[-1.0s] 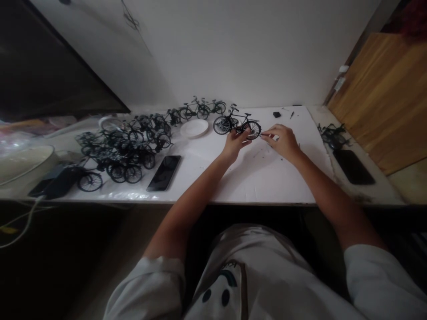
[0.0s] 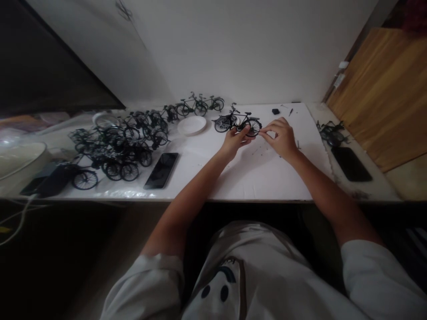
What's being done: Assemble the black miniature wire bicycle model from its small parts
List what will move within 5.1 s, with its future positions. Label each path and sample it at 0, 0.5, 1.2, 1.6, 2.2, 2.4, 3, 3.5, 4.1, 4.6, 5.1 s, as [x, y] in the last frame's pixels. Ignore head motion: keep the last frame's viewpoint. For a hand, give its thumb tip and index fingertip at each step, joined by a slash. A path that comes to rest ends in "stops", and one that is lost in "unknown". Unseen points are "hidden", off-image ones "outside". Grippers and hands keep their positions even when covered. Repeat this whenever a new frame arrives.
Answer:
black miniature wire bicycle: [238, 123] [238, 123] [238, 123] [238, 122] [238, 122] [238, 121] [236, 120] [235, 120] [233, 121] [229, 119] [230, 118]
left hand: [251, 124]/[248, 130] [251, 123]/[248, 130] [252, 127]/[248, 131] [252, 127]/[247, 130] [252, 126]/[248, 130] [253, 129]/[248, 130] [251, 132]/[246, 130] [251, 132]/[245, 128] [250, 131]/[242, 128] [247, 128]/[238, 125] [250, 132]/[237, 123]
right hand: [257, 132]/[258, 133] [262, 132]/[257, 132] [261, 134]/[258, 134] [260, 134]/[258, 136] [258, 135]/[257, 136] [254, 137]/[256, 137] [256, 133]/[259, 139] [264, 142]/[266, 142] [268, 148]/[269, 149] [258, 138]/[262, 139] [263, 131]/[259, 137]

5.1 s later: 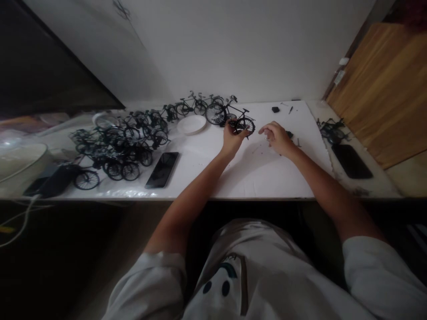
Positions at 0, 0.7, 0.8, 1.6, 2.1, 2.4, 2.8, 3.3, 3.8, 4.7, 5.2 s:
left hand: [250, 130]/[237, 121] [253, 135]/[242, 123] [253, 134]/[242, 123] [255, 134]/[243, 124] [244, 126]/[242, 124] [242, 125]/[241, 123] [246, 127]/[241, 123] [247, 128]/[240, 122] [248, 128]/[242, 123] [247, 128]/[241, 122] [243, 124]/[237, 121]

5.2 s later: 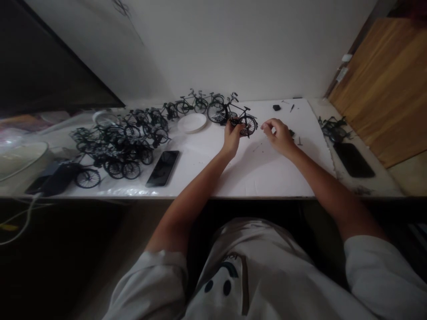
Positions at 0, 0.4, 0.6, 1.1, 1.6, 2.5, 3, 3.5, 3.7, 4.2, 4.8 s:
left hand: [244, 123]/[238, 119] [242, 121]/[236, 120] [243, 121]/[236, 119] [244, 121]/[237, 119] [246, 122]/[238, 119] [246, 124]/[240, 118] [248, 125]/[242, 118] [257, 127]/[246, 120] [256, 129]/[247, 121] [256, 129]/[245, 122] [253, 132]/[244, 124]
right hand: [262, 125]/[263, 130] [261, 127]/[263, 131] [261, 127]/[263, 131] [261, 126]/[263, 132] [260, 127]/[265, 132] [256, 132]/[258, 130] [255, 136]/[254, 136] [257, 130]/[256, 130] [257, 130]/[256, 130] [259, 130]/[259, 129] [267, 153]/[264, 153]

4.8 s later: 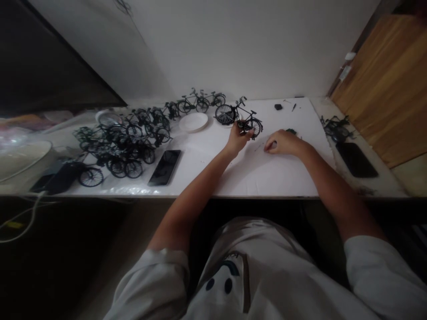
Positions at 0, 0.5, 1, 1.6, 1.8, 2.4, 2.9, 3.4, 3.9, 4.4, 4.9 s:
right hand: [268, 152]/[266, 152] [266, 152]/[264, 153] [264, 151]/[263, 153] [258, 140]/[258, 142] [258, 131]/[260, 133] [256, 131]/[258, 131] [256, 130]/[259, 131] [256, 130]/[259, 130] [256, 131]/[260, 131] stops

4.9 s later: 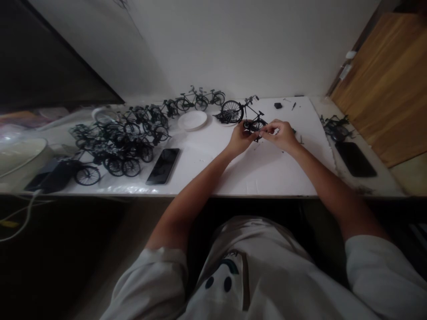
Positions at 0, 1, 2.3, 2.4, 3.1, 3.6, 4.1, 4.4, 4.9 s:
black miniature wire bicycle: [245, 116] [239, 116] [236, 114] [236, 114] [238, 114] [237, 112] [239, 114] stops
thin metal pin tool: hidden [269, 141] [261, 124] [261, 125] [261, 128] hidden hidden hidden [261, 128]
left hand: [261, 133]/[253, 123] [257, 129]/[249, 123] [250, 127]/[244, 119] [249, 127]/[243, 120] [251, 128]/[246, 122] stops
right hand: [256, 132]/[261, 132] [266, 143]/[273, 141] [261, 126]/[259, 125] [261, 127]/[258, 126] [260, 126]/[263, 133] [263, 129]/[263, 126] [262, 126]/[265, 131] [260, 130]/[262, 124] [260, 129]/[263, 128]

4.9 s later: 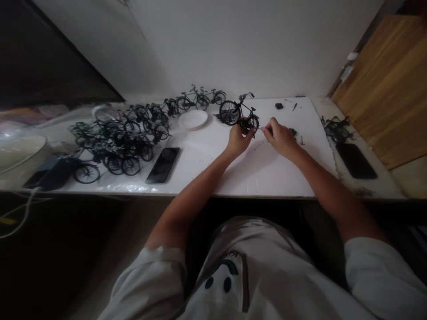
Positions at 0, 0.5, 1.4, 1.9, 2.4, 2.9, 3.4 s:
black miniature wire bicycle: [240, 115] [239, 116] [240, 117] [241, 117] [239, 116] [248, 120] [246, 119]
thin metal pin tool: [262, 128] hidden hidden hidden [269, 116] hidden hidden
left hand: [254, 129]/[248, 122] [254, 129]/[249, 122] [253, 130]/[249, 123] [254, 131]/[250, 123] [256, 127]/[248, 121] [263, 135]/[255, 123] [262, 136]/[254, 123]
right hand: [261, 129]/[264, 129] [262, 129]/[265, 128] [261, 132]/[266, 132] [259, 124]/[268, 141] [273, 116]/[271, 124] [262, 122]/[266, 127] [261, 122]/[264, 128]

